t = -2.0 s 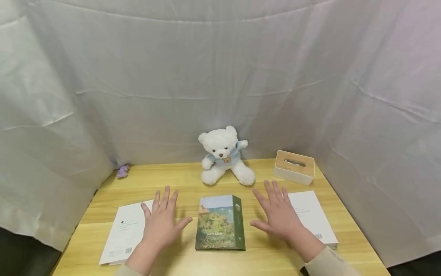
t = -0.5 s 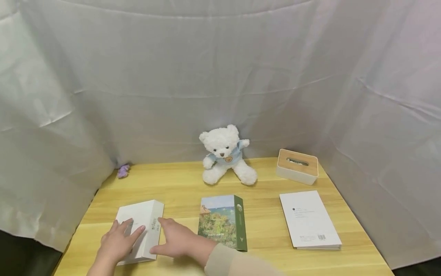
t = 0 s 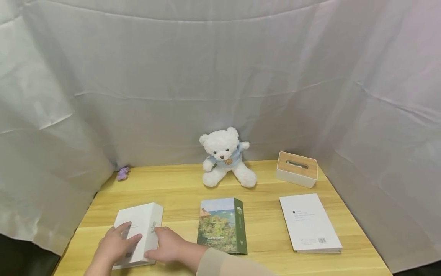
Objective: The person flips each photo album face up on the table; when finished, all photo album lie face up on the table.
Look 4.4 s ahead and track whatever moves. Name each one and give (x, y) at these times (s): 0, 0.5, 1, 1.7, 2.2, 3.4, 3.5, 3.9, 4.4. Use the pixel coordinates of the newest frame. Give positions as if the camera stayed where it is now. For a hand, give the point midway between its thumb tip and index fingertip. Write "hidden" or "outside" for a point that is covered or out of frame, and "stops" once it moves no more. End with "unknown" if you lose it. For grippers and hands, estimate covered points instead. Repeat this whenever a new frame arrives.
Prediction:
white photo album: (135, 234) (136, 233) (139, 232) (143, 230) (148, 228) (146, 226) (146, 226) (145, 226) (141, 227)
left hand: (136, 229) (138, 229) (142, 227) (143, 224) (147, 222) (143, 217) (143, 216) (145, 214) (146, 213)
right hand: (151, 241) (146, 246) (148, 242) (154, 236) (156, 231) (157, 226) (157, 227) (155, 229) (150, 233)

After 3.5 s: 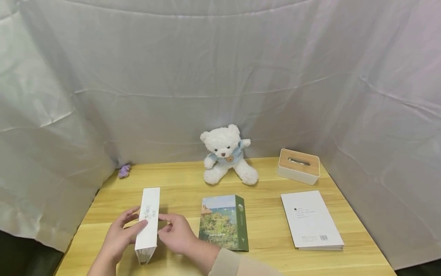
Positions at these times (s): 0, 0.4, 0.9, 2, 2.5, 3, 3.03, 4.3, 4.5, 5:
white photo album: (147, 223) (146, 223) (142, 224) (142, 225) (143, 225) (144, 226) (144, 226) (141, 232) stops
left hand: (145, 213) (146, 211) (148, 211) (139, 212) (135, 214) (130, 217) (130, 217) (125, 225) (125, 225) (119, 229)
right hand: (159, 224) (156, 226) (152, 230) (156, 235) (155, 240) (160, 243) (160, 243) (153, 246) (152, 247) (156, 247)

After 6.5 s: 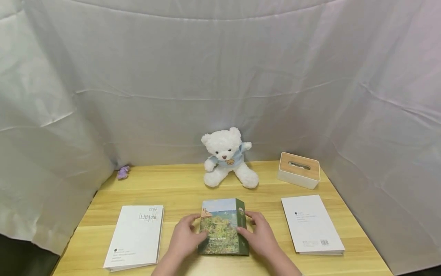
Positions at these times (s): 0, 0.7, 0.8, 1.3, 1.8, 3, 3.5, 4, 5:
green photo album with landscape cover: (223, 227) (224, 226) (224, 226) (228, 225) (230, 223) (235, 222) (237, 221) stops
left hand: (206, 224) (214, 227) (215, 228) (222, 228) (225, 231) (230, 234) (234, 226) (239, 222) (239, 221)
right hand: (241, 219) (243, 222) (242, 223) (247, 221) (246, 219) (247, 218) (248, 217) stops

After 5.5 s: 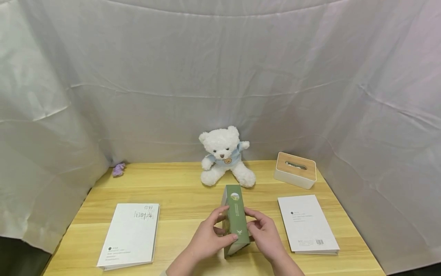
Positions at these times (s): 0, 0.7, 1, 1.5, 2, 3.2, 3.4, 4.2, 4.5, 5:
green photo album with landscape cover: (236, 219) (234, 218) (233, 218) (227, 217) (225, 218) (225, 220) (225, 220) (225, 222) (226, 224) (228, 225)
left hand: (235, 220) (234, 218) (234, 218) (231, 216) (230, 215) (223, 217) (222, 218) (217, 223) (215, 225) (215, 230)
right hand: (245, 216) (243, 217) (242, 217) (236, 222) (235, 227) (235, 230) (235, 230) (235, 232) stops

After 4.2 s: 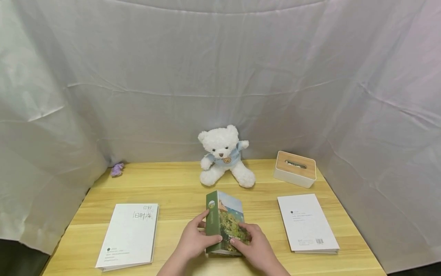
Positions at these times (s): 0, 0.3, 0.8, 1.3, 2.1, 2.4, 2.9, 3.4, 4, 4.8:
left hand: (216, 223) (215, 225) (215, 229) (214, 231) (210, 230) (208, 220) (242, 217) (279, 227) (297, 231) (307, 241)
right hand: (235, 231) (235, 232) (236, 234) (235, 235) (236, 236) (247, 233) (286, 222) (319, 221) (327, 227) (326, 226)

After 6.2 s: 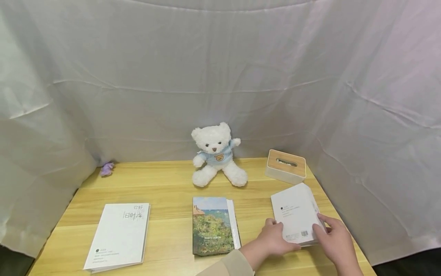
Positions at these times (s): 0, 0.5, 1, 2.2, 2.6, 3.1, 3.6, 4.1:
white photo album: (296, 215) (296, 213) (295, 211) (290, 210) (286, 209) (284, 210) (287, 213) (290, 215)
left hand: (292, 236) (293, 226) (300, 218) (297, 215) (294, 214) (291, 212) (289, 215) (288, 218)
right hand: (319, 219) (315, 216) (315, 215) (302, 222) (299, 224) (299, 223) (303, 224) (307, 227)

